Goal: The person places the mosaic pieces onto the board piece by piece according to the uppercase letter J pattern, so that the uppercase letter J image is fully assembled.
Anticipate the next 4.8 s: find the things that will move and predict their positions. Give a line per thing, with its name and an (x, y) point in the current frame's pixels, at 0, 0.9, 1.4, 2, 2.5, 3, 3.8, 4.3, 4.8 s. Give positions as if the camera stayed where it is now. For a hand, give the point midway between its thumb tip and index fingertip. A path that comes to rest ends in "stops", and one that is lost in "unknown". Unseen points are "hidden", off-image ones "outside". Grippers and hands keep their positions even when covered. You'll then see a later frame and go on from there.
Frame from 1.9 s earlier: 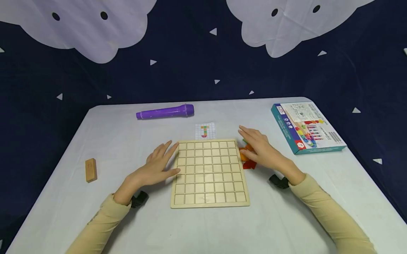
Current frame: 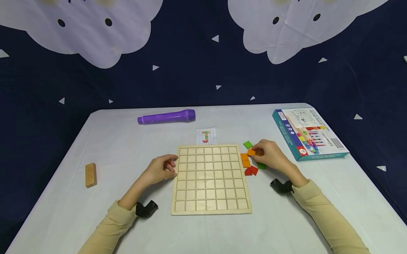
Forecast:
orange square tile: (251, 152) (234, 153) (222, 156) (212, 156) (203, 157) stops
right hand: (253, 154) (236, 154) (223, 158) (213, 156) (204, 158) (201, 158) (208, 154) (225, 149) (238, 145)

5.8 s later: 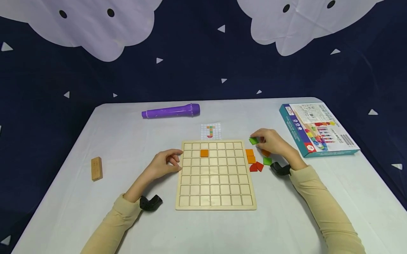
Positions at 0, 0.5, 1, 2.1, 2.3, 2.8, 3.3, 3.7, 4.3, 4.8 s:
green square tile: (253, 140) (255, 143) (251, 143) (226, 147) (222, 149) (218, 151) (215, 153) stops
right hand: (254, 141) (257, 143) (253, 143) (227, 149) (223, 151) (218, 153) (216, 154) (213, 154) (216, 150) (227, 147)

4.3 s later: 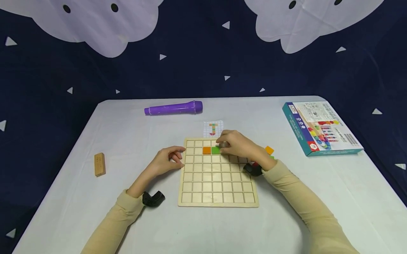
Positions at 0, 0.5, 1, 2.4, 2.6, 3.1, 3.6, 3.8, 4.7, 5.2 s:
orange square tile: (252, 150) (252, 150) (252, 150) (252, 150) (252, 149) (255, 148) (247, 147) (243, 147) (228, 148) (225, 150)
right hand: (219, 148) (230, 145) (241, 146) (253, 150) (253, 150) (256, 149) (248, 148) (244, 148) (230, 150) (227, 151)

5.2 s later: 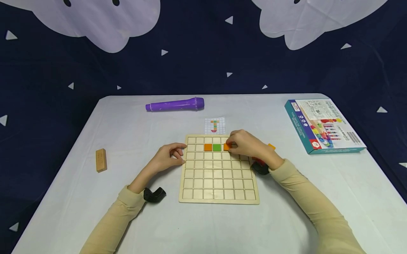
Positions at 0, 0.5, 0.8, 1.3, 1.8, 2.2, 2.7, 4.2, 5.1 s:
orange square tile: (255, 155) (255, 155) (255, 155) (255, 155) (255, 155) (255, 155) (255, 155) (256, 152) (231, 152)
right hand: (228, 148) (226, 149) (225, 149) (226, 148) (238, 147) (247, 149) (254, 153) (257, 154) (232, 154)

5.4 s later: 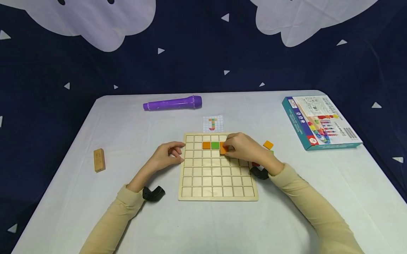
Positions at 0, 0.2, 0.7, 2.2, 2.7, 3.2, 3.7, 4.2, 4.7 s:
orange square tile: (223, 151) (221, 151) (217, 153) stops
right hand: (225, 152) (222, 153) (219, 155) (219, 154) (231, 153) (247, 150) (261, 151) (269, 154) (271, 155)

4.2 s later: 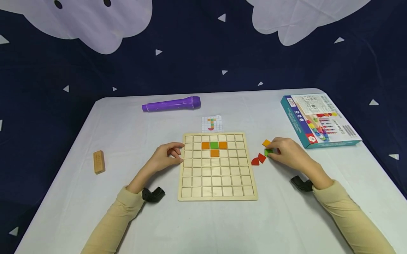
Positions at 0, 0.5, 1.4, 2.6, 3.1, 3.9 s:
green square tile: (268, 152) (268, 152) (255, 149) (224, 157) (218, 160) (215, 162)
right hand: (268, 153) (270, 154) (258, 150) (225, 158) (220, 163) (216, 164)

